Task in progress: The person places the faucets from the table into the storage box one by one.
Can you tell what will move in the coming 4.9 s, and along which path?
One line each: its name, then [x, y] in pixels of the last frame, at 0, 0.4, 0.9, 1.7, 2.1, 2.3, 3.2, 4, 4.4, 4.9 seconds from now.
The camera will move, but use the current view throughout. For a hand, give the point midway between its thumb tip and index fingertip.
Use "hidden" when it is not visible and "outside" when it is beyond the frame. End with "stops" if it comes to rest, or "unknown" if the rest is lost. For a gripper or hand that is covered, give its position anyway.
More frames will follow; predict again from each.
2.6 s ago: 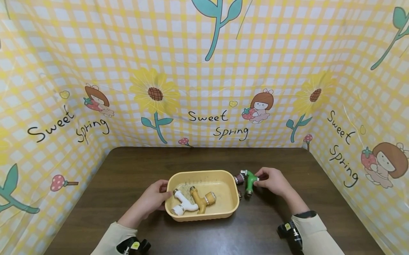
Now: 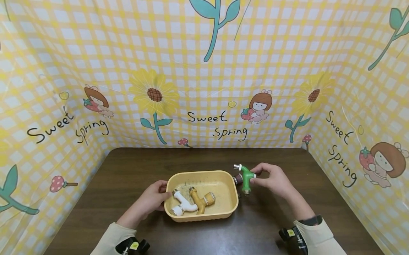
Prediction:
green faucet: [247, 176] [243, 177] [240, 177] [234, 176] [233, 177] [231, 177] [227, 178] [222, 179] stops
right hand: [243, 176] [240, 176] [236, 176] [230, 175] [228, 176] [228, 176] [223, 177] [218, 177] stops

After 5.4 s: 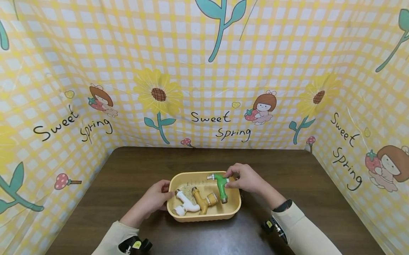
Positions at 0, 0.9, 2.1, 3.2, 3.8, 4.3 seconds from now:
green faucet: [221, 184] [220, 188] [219, 191] stops
right hand: [218, 182] [217, 186] [216, 189] stops

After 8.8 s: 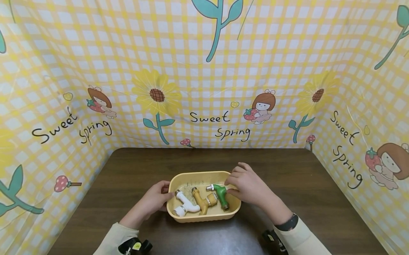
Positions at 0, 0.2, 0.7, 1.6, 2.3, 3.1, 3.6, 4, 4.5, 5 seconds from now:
right hand: [220, 188] [221, 189] [223, 188] [228, 187] [231, 185] [233, 184] [235, 182] stops

